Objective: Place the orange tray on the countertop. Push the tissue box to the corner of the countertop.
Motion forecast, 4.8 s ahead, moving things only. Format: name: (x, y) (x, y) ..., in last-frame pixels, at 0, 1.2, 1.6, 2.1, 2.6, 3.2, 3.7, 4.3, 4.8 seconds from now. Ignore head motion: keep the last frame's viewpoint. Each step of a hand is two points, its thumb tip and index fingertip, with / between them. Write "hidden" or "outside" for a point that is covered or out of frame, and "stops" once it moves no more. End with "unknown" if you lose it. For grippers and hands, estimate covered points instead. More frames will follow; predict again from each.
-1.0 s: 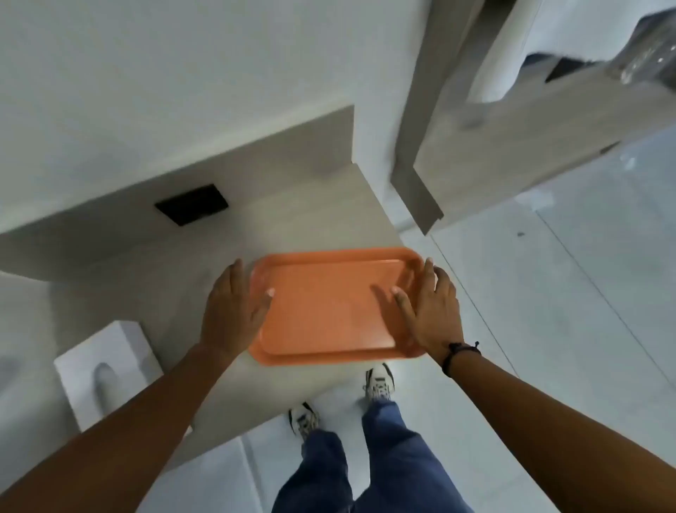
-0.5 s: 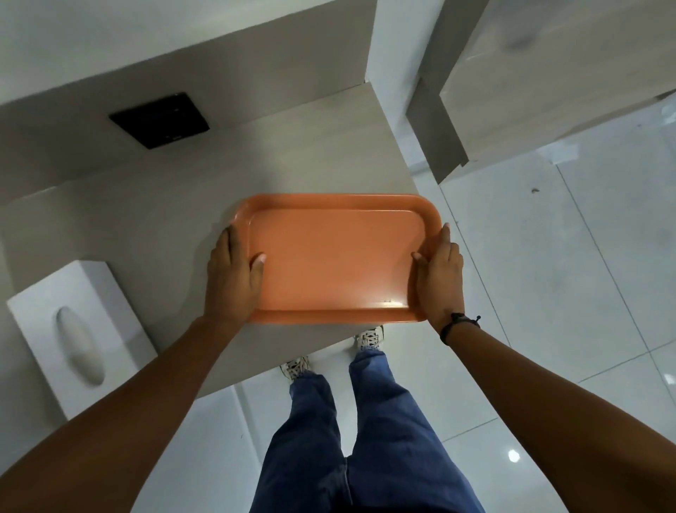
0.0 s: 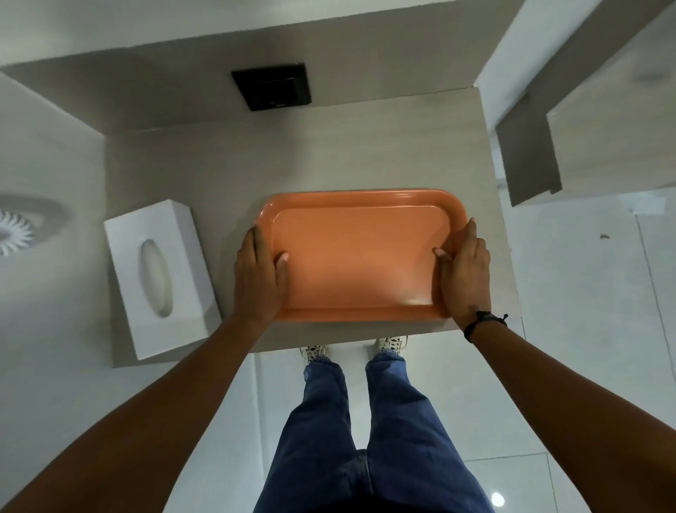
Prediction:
orange plastic tray: (362, 255) (337, 246) (329, 205) (321, 159) stops
white tissue box: (158, 278) (158, 278) (158, 278) (158, 278) (158, 278) (152, 272) (142, 234) (125, 191) (121, 192)
left hand: (283, 252)/(257, 230) (297, 312)/(261, 280) (291, 269)/(253, 239) (283, 223)/(245, 191) (283, 222)/(237, 188) (182, 275)/(122, 278) (172, 241)/(110, 232) (151, 198)/(91, 184) (156, 252)/(91, 240)
right hand: (441, 249)/(473, 223) (374, 304)/(394, 263) (365, 258)/(385, 219) (357, 212)/(377, 174) (340, 223)/(362, 174) (253, 310)/(234, 270) (253, 309)/(234, 268) (252, 312)/(232, 270) (152, 191)/(177, 171)

